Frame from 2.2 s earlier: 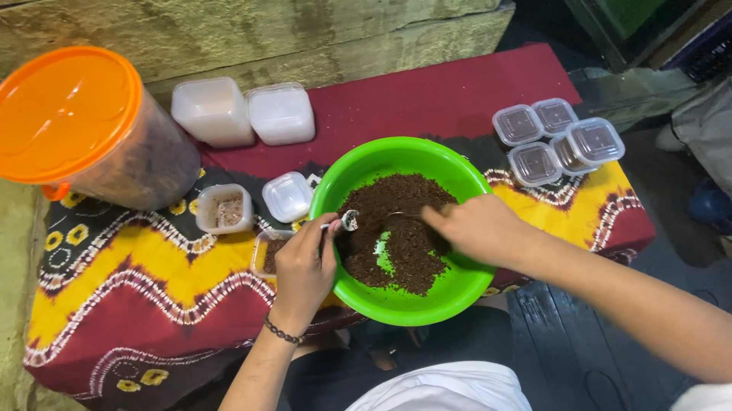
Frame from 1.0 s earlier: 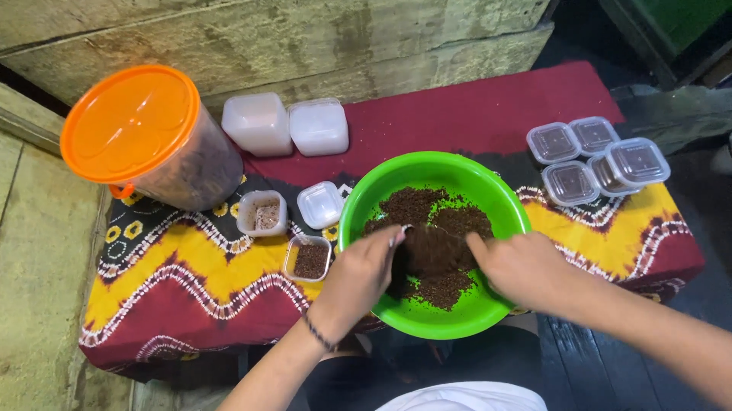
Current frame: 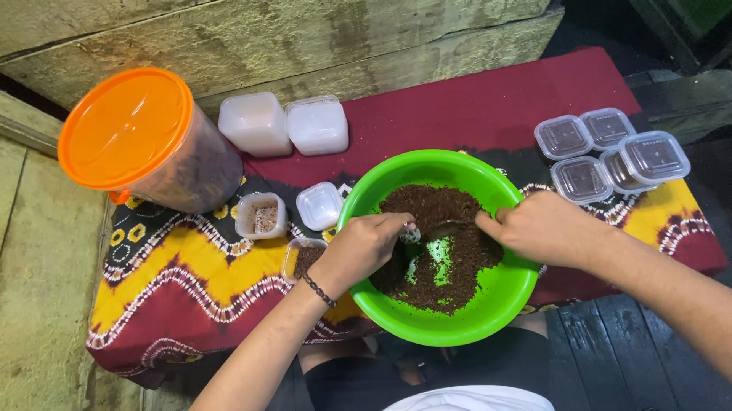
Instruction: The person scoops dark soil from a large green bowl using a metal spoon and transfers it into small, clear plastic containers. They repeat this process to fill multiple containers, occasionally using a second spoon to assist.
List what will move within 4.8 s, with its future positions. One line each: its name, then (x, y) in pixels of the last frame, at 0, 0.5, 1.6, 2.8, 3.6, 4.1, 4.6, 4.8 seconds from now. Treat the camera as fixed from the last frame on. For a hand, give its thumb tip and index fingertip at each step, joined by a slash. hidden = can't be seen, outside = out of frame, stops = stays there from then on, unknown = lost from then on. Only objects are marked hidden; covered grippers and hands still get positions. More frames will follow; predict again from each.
large green bowl: (439, 247) (439, 247) (439, 247) (445, 210) (436, 167) (438, 167) (431, 168) (431, 168)
metal spoon: (463, 221) (489, 211) (486, 249) (504, 208) (488, 172) (483, 175) stops
white plastic spoon: (407, 229) (392, 214) (369, 273) (393, 214) (377, 172) (360, 128) stops
left hand: (397, 228)/(412, 222) (388, 213)/(389, 208) (375, 245)/(359, 236) (357, 198)/(353, 209) (356, 153)/(342, 164) (337, 160)/(317, 151) (334, 228)/(311, 197) (337, 267)/(309, 236)
right hand: (520, 234)/(487, 219) (511, 231)/(509, 225) (506, 249)/(528, 235) (527, 183)/(520, 178) (504, 149)/(498, 152) (499, 158)/(495, 144) (498, 163)/(494, 156) (501, 166)/(497, 149)

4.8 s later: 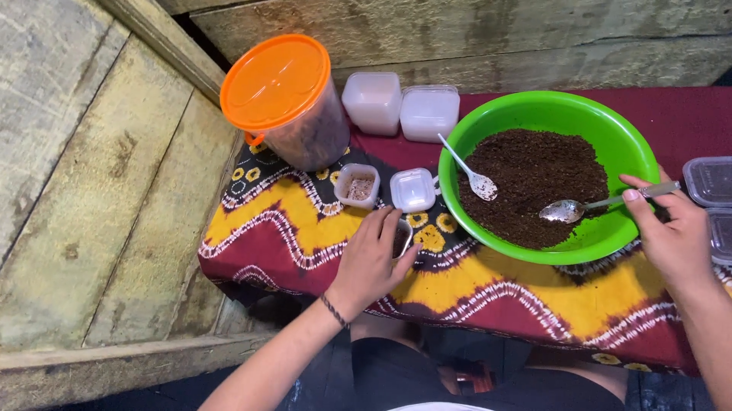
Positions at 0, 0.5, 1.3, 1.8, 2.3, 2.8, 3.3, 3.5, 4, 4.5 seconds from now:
metal spoon: (606, 202) (604, 203) (600, 134) (602, 150) (595, 172) (601, 161) (611, 158) (606, 160) (632, 152) (618, 155)
small clear plastic container of soil: (397, 237) (389, 237) (532, 121) (510, 134) (516, 145) (512, 145) (511, 146) (513, 146) (511, 150) (534, 161)
left hand: (420, 248)/(400, 212) (406, 253)/(381, 219) (534, 157)/(517, 90) (508, 166)/(499, 112) (514, 180)/(503, 117) (510, 178)/(497, 116) (513, 176)/(495, 121) (513, 177)/(495, 121) (516, 179)/(496, 122) (533, 203)/(518, 131)
right hand: (629, 193)/(629, 173) (632, 195)/(630, 185) (617, 121)/(619, 111) (626, 142)/(624, 138) (601, 163)/(599, 159) (622, 145)/(624, 147) (639, 138)/(646, 138) (631, 140)/(639, 139) (663, 132)/(667, 134) (652, 139)/(657, 139)

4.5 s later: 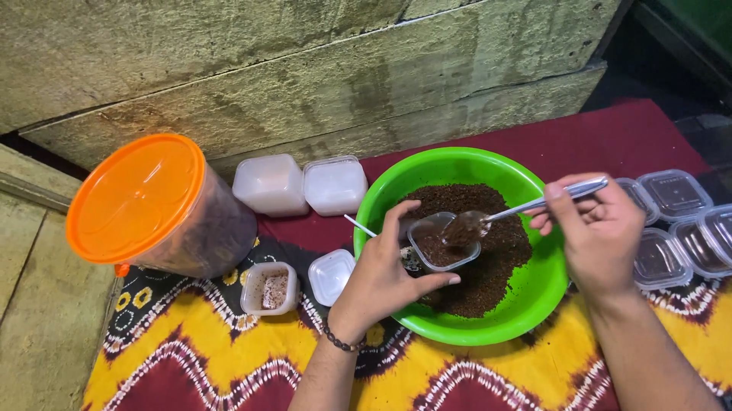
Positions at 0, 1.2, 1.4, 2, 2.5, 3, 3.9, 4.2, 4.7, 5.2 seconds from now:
metal spoon: (524, 208) (515, 233) (513, 239) (512, 244) (504, 246) (490, 261) (498, 249) (501, 242) (506, 251) (515, 243)
small clear plastic container of soil: (444, 241) (448, 243) (445, 236) (448, 237) (449, 241) (442, 233) (445, 232) (444, 233) (453, 245) (461, 250)
left hand: (457, 283)/(421, 204) (457, 276)/(422, 202) (458, 270)/(414, 201) (458, 269)/(419, 204) (454, 271)/(420, 204) (454, 261)/(410, 208) (453, 256)/(410, 206) (452, 258)/(401, 207) (463, 271)/(424, 218) (466, 276)/(435, 224)
right hand: (548, 188)/(552, 187) (549, 236)/(549, 218) (551, 250)/(542, 241) (548, 245)/(543, 247) (542, 249)/(534, 250) (509, 283)/(510, 271) (518, 270)/(513, 262) (537, 252)/(526, 254) (545, 259)/(535, 259) (556, 244)/(549, 239)

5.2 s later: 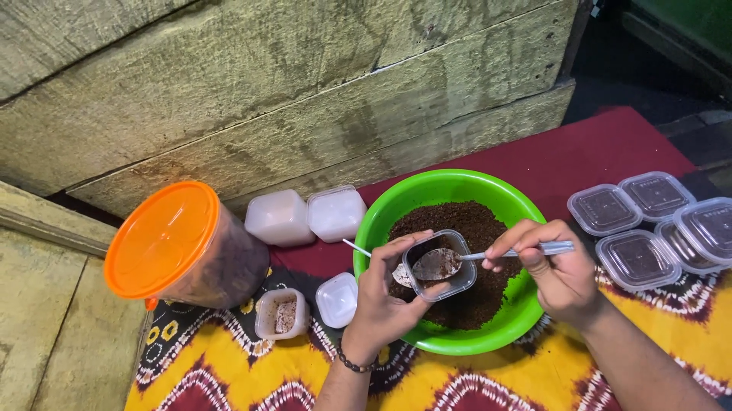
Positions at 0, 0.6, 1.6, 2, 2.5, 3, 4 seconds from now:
metal spoon: (489, 255) (488, 258) (493, 254) (488, 250) (490, 244) (485, 246) (480, 269)
small clear plastic container of soil: (439, 265) (444, 268) (442, 263) (439, 264) (423, 267) (420, 274) (432, 286)
left hand: (446, 288)/(413, 243) (449, 292)/(424, 246) (453, 302)/(413, 244) (449, 304)/(410, 240) (432, 298)/(405, 239) (427, 302)/(414, 237) (415, 312)/(431, 241)
right hand: (525, 252)/(521, 249) (520, 251)/(514, 252) (547, 247)/(527, 250) (535, 234)/(521, 239) (527, 234)/(517, 234) (523, 234)/(510, 233) (519, 264)/(505, 261)

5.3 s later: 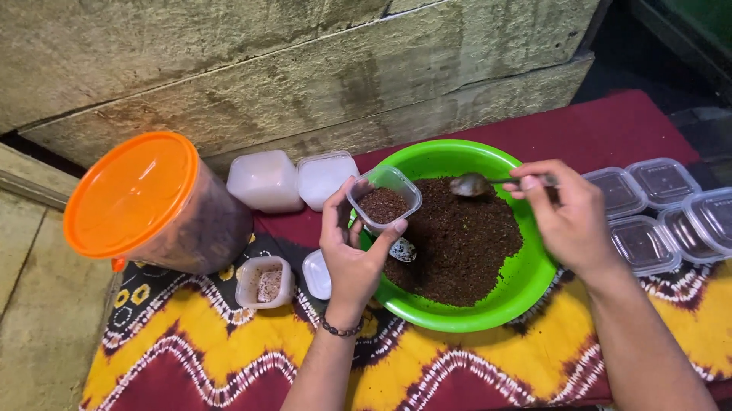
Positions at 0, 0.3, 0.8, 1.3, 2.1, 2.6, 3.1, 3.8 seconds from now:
metal spoon: (502, 182) (499, 176) (503, 203) (487, 226) (500, 209) (534, 193) (504, 212) (490, 231)
small clear plastic container of soil: (384, 200) (384, 201) (389, 204) (394, 204) (402, 208) (422, 218) (436, 235) (425, 252)
left hand: (401, 221)/(356, 182) (401, 219)/(359, 180) (406, 223)/(365, 180) (408, 225)/(373, 181) (411, 232)/(385, 181) (424, 246)/(408, 185) (432, 261)/(419, 206) (399, 268)/(420, 215)
right hand: (524, 181)/(515, 172) (518, 183)/(513, 177) (511, 196)/(511, 197) (492, 221)/(486, 218) (522, 181)/(520, 188) (577, 161)/(577, 169) (545, 203)/(538, 200) (527, 212)/(523, 211)

